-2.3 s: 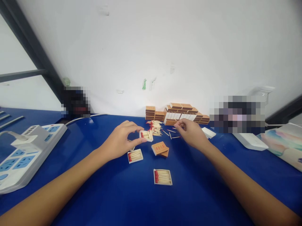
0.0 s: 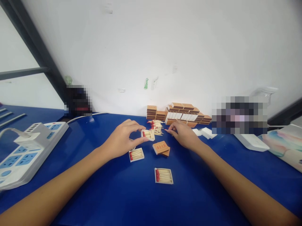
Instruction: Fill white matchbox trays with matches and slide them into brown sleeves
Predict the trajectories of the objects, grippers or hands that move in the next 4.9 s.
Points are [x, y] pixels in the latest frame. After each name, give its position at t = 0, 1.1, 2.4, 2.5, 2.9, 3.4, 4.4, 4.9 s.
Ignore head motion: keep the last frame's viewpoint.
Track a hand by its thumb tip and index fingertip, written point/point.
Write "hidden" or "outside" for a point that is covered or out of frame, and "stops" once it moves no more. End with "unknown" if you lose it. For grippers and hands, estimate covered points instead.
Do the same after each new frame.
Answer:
right hand: [168, 130]/[171, 131] [157, 134]/[160, 136] [162, 132]/[165, 134] [161, 134]/[163, 135] [166, 126]/[166, 127] [161, 133]/[163, 135] [151, 131]/[154, 140] [151, 131]/[156, 140]

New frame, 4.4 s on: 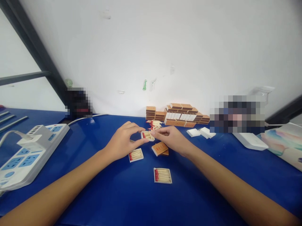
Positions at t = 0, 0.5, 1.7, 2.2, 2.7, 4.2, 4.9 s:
white matchbox tray: [148, 136] [149, 137] [145, 134] [146, 134] [157, 131] [169, 128] [172, 127]
left hand: [149, 140]/[147, 132] [150, 143]/[148, 134] [146, 139]/[144, 130] [146, 140]/[145, 130] [156, 130]/[153, 132] [157, 135]/[156, 122] [159, 135]/[155, 122]
right hand: [150, 132]/[153, 140] [149, 132]/[155, 140] [161, 133]/[162, 134] [154, 129]/[152, 132] [160, 133]/[159, 131] [174, 127]/[175, 132] [177, 128]/[178, 131]

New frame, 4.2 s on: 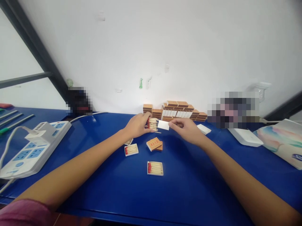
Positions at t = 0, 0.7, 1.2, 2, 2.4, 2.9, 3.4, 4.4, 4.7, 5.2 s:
white matchbox tray: [163, 125] [166, 124] [164, 125] [158, 129] [159, 125] [156, 126] [155, 127] stops
left hand: [153, 131]/[151, 119] [154, 131]/[150, 119] [139, 136]/[138, 130] [141, 141]/[142, 137] stops
right hand: [168, 123]/[169, 129] [171, 125]/[172, 127] [169, 131]/[168, 130] [164, 134]/[160, 134] [165, 132]/[162, 131] [164, 132]/[159, 131] stops

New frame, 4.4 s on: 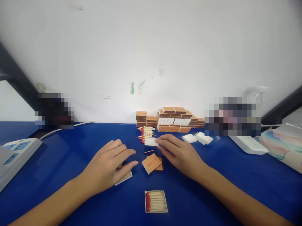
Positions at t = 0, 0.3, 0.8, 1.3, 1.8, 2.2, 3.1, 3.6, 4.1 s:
white matchbox tray: [151, 142] [151, 142] [151, 143] [151, 142] [152, 142] [151, 142] [152, 142] [152, 142] [170, 131]
right hand: [162, 147]/[156, 142] [161, 148]/[155, 142] [161, 147]/[155, 143] [162, 147]/[156, 144] [162, 147]/[156, 144] [162, 147]/[156, 144] [162, 148]/[156, 144] [162, 147]/[157, 144] [179, 136]/[175, 134]

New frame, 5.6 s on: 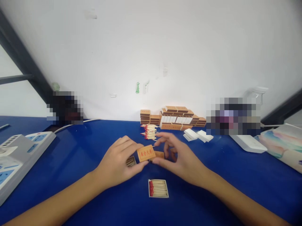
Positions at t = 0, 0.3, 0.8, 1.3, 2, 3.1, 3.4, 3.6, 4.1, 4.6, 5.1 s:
brown matchbox sleeve: [146, 153] [144, 148] [155, 147] [182, 130] [205, 116] [201, 117] stops
white matchbox tray: hidden [133, 153] [142, 150] [140, 144] [142, 147] [142, 148] [142, 148] [142, 147] [148, 151] [149, 140] [150, 138]
left hand: [146, 160]/[146, 149] [145, 154]/[143, 142] [146, 158]/[144, 144] [142, 152]/[137, 139] [144, 155]/[139, 143] [144, 156]/[139, 144] [143, 156]/[139, 143] [143, 155]/[139, 143] [149, 161]/[146, 146] [152, 146]/[148, 137] [152, 146]/[149, 133]
right hand: [156, 156]/[156, 138] [151, 154]/[150, 150] [157, 144]/[162, 153] unknown

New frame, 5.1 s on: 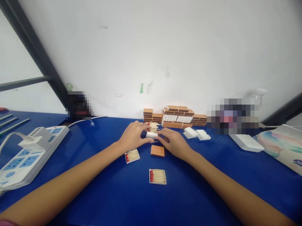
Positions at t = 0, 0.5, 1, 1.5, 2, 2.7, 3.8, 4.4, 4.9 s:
white matchbox tray: [152, 135] [154, 131] [155, 128] [183, 120] [193, 130] stops
left hand: [154, 141]/[151, 130] [154, 142]/[152, 125] [154, 139]/[152, 122] [154, 136]/[150, 124] [154, 136]/[148, 126] [144, 139]/[137, 135] [141, 146]/[131, 143] [151, 157]/[152, 144] [152, 158]/[150, 147]
right hand: [156, 137]/[154, 136] [157, 129]/[159, 135] [158, 127]/[161, 133] [187, 122]/[187, 124] [209, 121]/[212, 124] [230, 124]/[237, 127] [228, 120]/[238, 125] [195, 124]/[196, 123] [157, 156]/[156, 147]

